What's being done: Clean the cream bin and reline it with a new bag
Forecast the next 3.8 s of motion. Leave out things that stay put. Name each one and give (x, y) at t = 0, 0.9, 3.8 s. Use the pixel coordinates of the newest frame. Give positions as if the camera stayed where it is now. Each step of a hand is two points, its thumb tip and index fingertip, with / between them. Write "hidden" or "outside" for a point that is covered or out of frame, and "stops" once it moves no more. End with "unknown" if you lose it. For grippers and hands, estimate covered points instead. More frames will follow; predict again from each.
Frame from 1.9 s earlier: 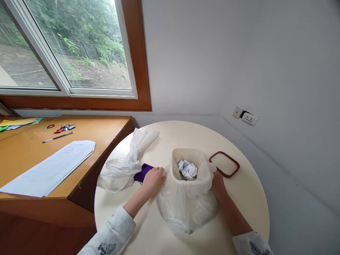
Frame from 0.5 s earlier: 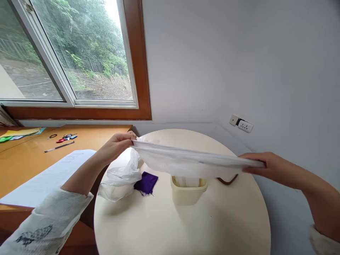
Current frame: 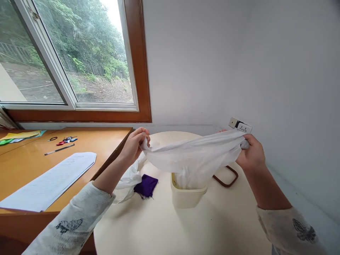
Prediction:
white plastic bag with paper trash: (193, 160) (189, 149) (167, 191)
left hand: (147, 139)/(149, 136) (176, 121)/(174, 124) unknown
right hand: (238, 134)/(227, 135) (198, 135)/(199, 139) (185, 167)/(186, 148)

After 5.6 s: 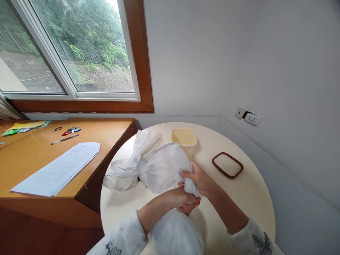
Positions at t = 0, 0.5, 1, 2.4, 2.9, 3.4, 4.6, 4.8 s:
white plastic bag with paper trash: (175, 211) (176, 212) (172, 210) (178, 212) (187, 213) (181, 215) (187, 190) (185, 189)
left hand: (201, 202)/(193, 204) (190, 189)/(190, 188) (181, 192)/(186, 202) (192, 186)/(176, 153) (166, 165)/(192, 166) (190, 198)/(195, 191) (190, 186)/(187, 186) (186, 182)/(185, 179)
right hand: (181, 172)/(179, 166) (210, 168)/(211, 161) (231, 169)/(237, 163) (166, 221)/(167, 224) unknown

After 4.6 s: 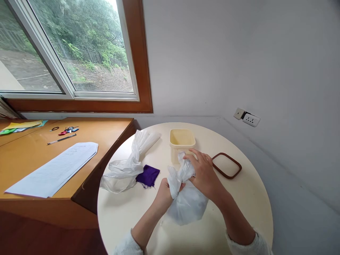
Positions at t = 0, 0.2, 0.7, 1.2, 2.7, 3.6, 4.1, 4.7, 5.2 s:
white plastic bag with paper trash: (185, 191) (183, 190) (177, 183) (174, 182) (182, 195) (186, 195) (177, 192) (183, 198) (206, 166)
left hand: (188, 187)/(185, 187) (184, 183)/(183, 180) (182, 183)/(183, 177) (181, 182)/(182, 177) (183, 181)/(182, 191) (178, 185)/(178, 197) (170, 178)/(172, 182) (157, 170)/(160, 171) (170, 171)/(174, 173)
right hand: (195, 172)/(185, 160) (195, 174)/(189, 165) (188, 187)/(180, 190) (179, 188)/(177, 187) (188, 180)/(189, 184) (196, 175)/(197, 181) (181, 198)/(180, 168) (189, 192)/(181, 184) (218, 158)/(220, 160)

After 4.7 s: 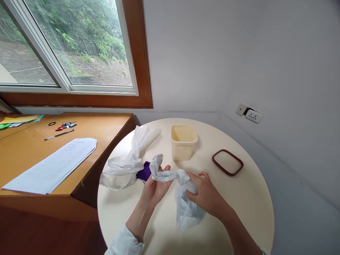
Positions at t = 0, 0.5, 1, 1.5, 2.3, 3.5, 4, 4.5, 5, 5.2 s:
white plastic bag with paper trash: (186, 197) (209, 164) (211, 124) (207, 128) stops
purple cloth: (145, 172) (145, 172) (145, 172) (145, 172) (145, 172) (145, 172) (153, 176) (154, 183) (182, 180) (184, 174)
left hand: (158, 168)/(161, 169) (171, 168)/(175, 171) (174, 170)/(175, 173) (173, 171)/(174, 172) (177, 173)/(173, 175) (171, 170)/(168, 178) (151, 171)/(159, 169) (154, 178)/(157, 178) (185, 172)/(185, 173) (183, 168)/(185, 166)
right hand: (191, 190)/(183, 182) (222, 156)/(224, 158) (218, 124)/(218, 124) (215, 129)/(215, 129) (211, 138)/(214, 142) (197, 157)/(203, 163) (197, 158)/(201, 163) (196, 161)/(201, 166) (189, 169)/(181, 167) (186, 171)/(181, 165)

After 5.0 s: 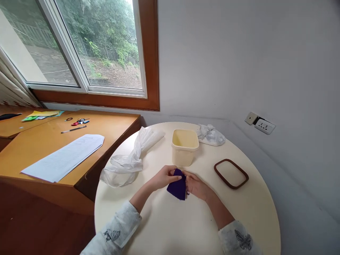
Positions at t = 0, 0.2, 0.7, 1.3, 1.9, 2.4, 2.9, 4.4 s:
cream plastic bin: (185, 147) (185, 147) (185, 147) (185, 147) (185, 147) (185, 147) (185, 147) (182, 177)
purple cloth: (177, 186) (180, 180) (180, 178) (179, 178) (180, 178) (183, 179) (189, 171) (200, 212)
left hand: (182, 178)/(182, 178) (180, 174)/(183, 172) (178, 170)/(179, 171) (177, 169)/(179, 171) (178, 170)/(178, 173) (175, 167)/(175, 171) (172, 166)/(173, 168) (170, 205)/(176, 172)
right hand: (186, 175)/(179, 172) (183, 176)/(179, 170) (184, 170)/(177, 170) (181, 175)/(176, 169) (181, 175)/(177, 171) (184, 177)/(182, 171) (191, 166)/(191, 152) (201, 206)/(196, 198)

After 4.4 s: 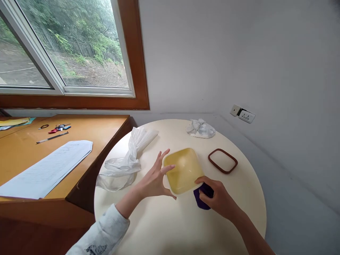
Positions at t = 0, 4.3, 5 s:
cream plastic bin: (182, 170) (189, 185) (191, 180)
left hand: (174, 198)/(177, 166) (191, 210)/(188, 187) (192, 204)/(182, 173)

